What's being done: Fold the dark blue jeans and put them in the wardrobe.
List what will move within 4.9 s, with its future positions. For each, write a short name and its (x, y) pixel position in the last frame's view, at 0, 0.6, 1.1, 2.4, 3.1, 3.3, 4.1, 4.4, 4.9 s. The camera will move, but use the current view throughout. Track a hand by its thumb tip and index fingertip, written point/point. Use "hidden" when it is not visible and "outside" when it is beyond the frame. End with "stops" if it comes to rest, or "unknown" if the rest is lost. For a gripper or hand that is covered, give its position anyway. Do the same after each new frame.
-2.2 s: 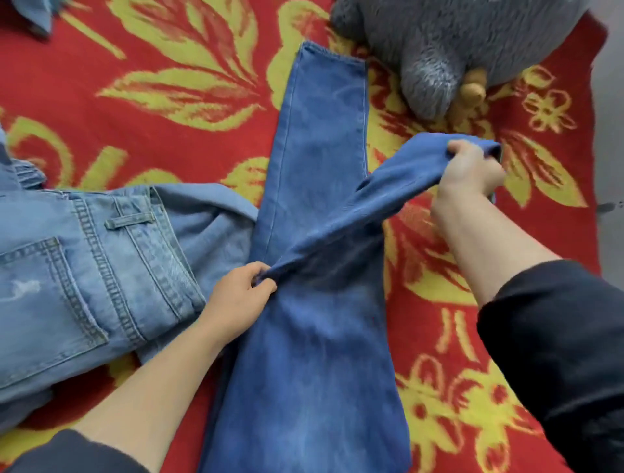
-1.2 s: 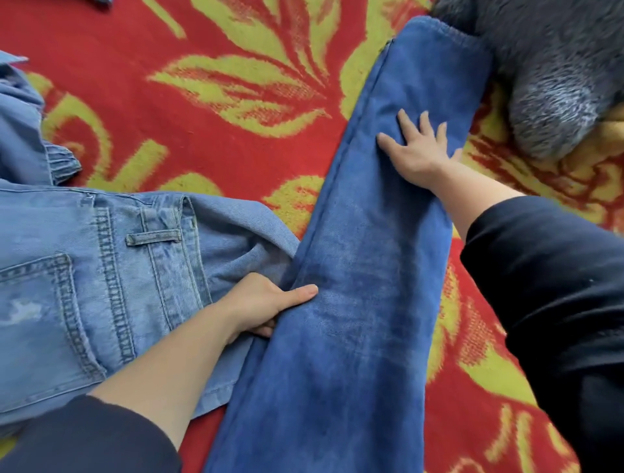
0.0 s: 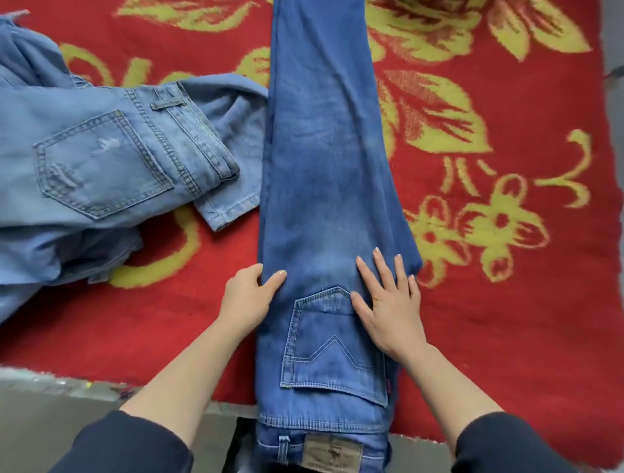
dark blue jeans: (327, 215) (339, 258) (371, 407) (337, 164) (337, 156) (340, 159) (360, 194) (377, 296) (399, 299)
left hand: (280, 268)/(270, 284) (286, 403)/(263, 375) outside (275, 13)/(289, 29) (320, 216)/(321, 188) (323, 266)/(326, 233) (332, 295)/(320, 304) (359, 395)/(355, 407) (347, 328)/(352, 295)
right hand: (352, 292)/(358, 255) (374, 393)/(378, 393) outside (373, 53)/(380, 61) (369, 231)/(370, 203) (367, 278)/(370, 233) (399, 278)/(418, 288) (431, 381)/(432, 378) (452, 293)/(430, 290)

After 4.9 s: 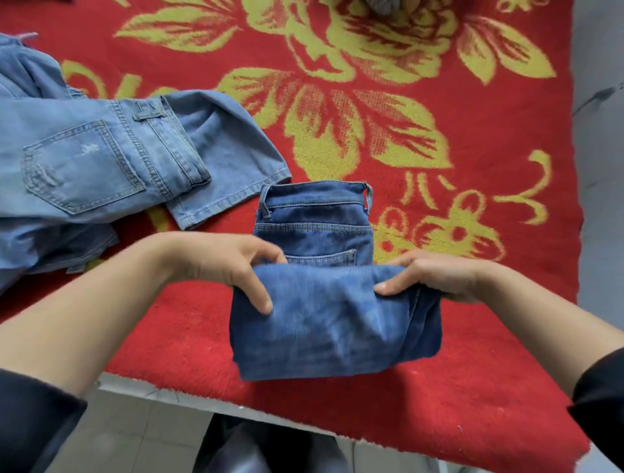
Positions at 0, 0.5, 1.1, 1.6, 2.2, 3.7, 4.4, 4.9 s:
dark blue jeans: (327, 297) (327, 226) (322, 234) (313, 255) outside hidden outside outside
left hand: (268, 319)/(281, 291) (278, 204)/(279, 185) (308, 204)/(303, 180) (296, 236)/(297, 210) (271, 389)/(258, 353) unknown
right hand: (379, 295)/(364, 292) (356, 199)/(365, 201) (331, 219)/(333, 180) (324, 246)/(322, 231) (321, 359)/(306, 342) unknown

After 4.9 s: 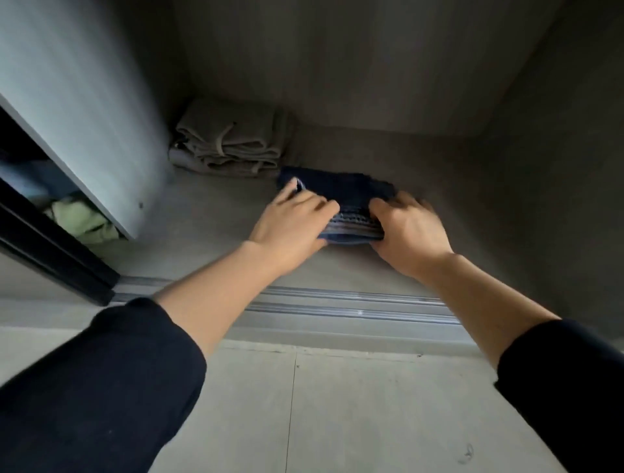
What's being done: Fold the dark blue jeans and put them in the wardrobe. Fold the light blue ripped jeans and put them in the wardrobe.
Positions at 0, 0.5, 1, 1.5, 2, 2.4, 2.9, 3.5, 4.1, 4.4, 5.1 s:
dark blue jeans: (341, 203) (359, 191) (353, 156) (356, 149) (385, 123) (385, 123) hidden hidden hidden hidden hidden
left hand: (325, 239)/(333, 207) (340, 231)/(351, 204) (324, 184)/(341, 161) (338, 191)/(336, 167) (437, 196)/(419, 179) unknown
right hand: (375, 239)/(375, 215) (385, 237)/(384, 226) (364, 198)/(370, 171) (359, 206)/(366, 174) (489, 255)/(489, 217) unknown

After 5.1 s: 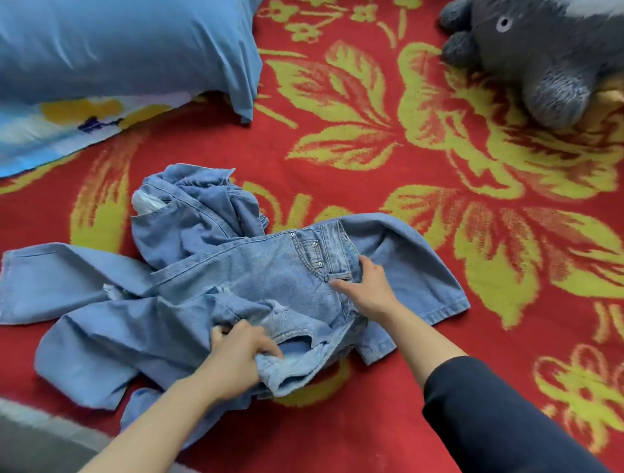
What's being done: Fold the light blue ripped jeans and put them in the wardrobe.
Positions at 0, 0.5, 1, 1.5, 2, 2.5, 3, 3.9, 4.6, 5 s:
light blue ripped jeans: (219, 302) (211, 319) hidden hidden hidden hidden hidden (495, 405) (490, 386) (481, 391)
left hand: (276, 357)/(285, 356) (188, 379)/(176, 404) unknown
right hand: (329, 279)/(355, 256) (328, 289)/(323, 287) unknown

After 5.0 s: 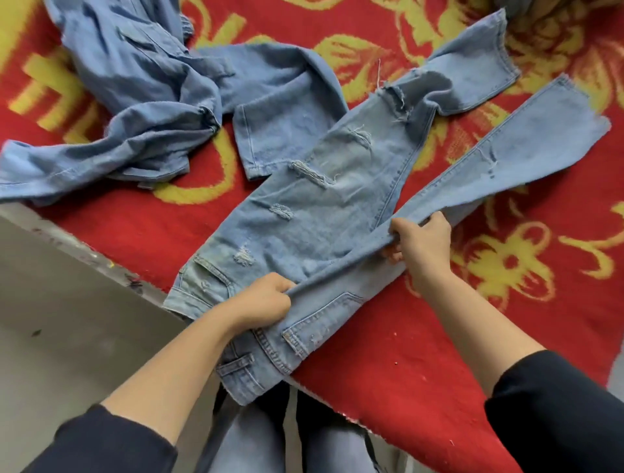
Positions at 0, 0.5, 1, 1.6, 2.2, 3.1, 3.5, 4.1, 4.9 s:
light blue ripped jeans: (341, 219) (334, 198) (329, 209) (364, 189) (375, 173) (370, 184) (377, 152) (359, 165) (316, 198)
left hand: (271, 308)/(287, 317) (217, 247)/(208, 237) (206, 252)/(196, 249) (337, 124)/(344, 124) (366, 134)/(364, 125) (359, 187)/(378, 158) (366, 123)/(375, 114) (349, 140)/(353, 135) (248, 215)/(240, 206)
right hand: (392, 227)/(408, 222) (296, 242)/(298, 227) (313, 232)/(308, 235) (435, 118)/(433, 114) (419, 56)/(436, 51) (483, 163)/(490, 180) (500, 25)/(510, 27) (388, 113)/(398, 97) (322, 257)/(368, 252)

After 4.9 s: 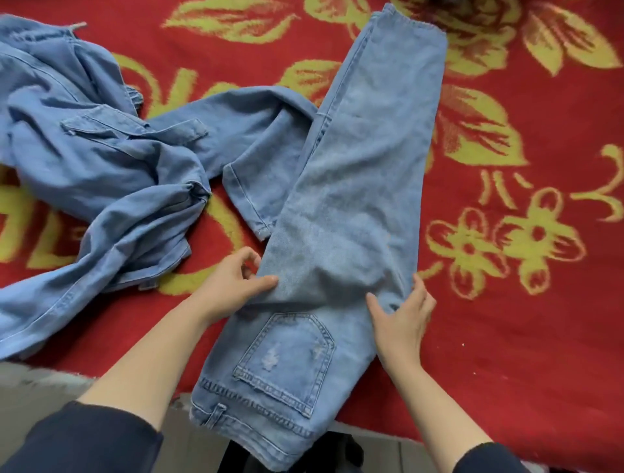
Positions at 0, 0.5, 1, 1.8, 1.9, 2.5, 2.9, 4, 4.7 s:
light blue ripped jeans: (336, 234) (337, 274) (364, 372) (386, 264) (386, 241) (373, 221) (369, 218) (394, 356) (380, 306)
left hand: (279, 281)/(265, 273) (271, 413)/(254, 436) outside (334, 173)/(351, 184) (336, 140)/(354, 153) (357, 170)/(348, 139) (340, 343)/(355, 293) (358, 400)/(347, 406) (351, 235)/(349, 224)
right hand: (367, 295)/(411, 274) (336, 416)/(337, 394) outside (440, 207)/(437, 204) (439, 172)/(435, 175) (408, 188)/(415, 167) (397, 353)/(399, 297) (447, 409)/(464, 407) (430, 247)/(430, 243)

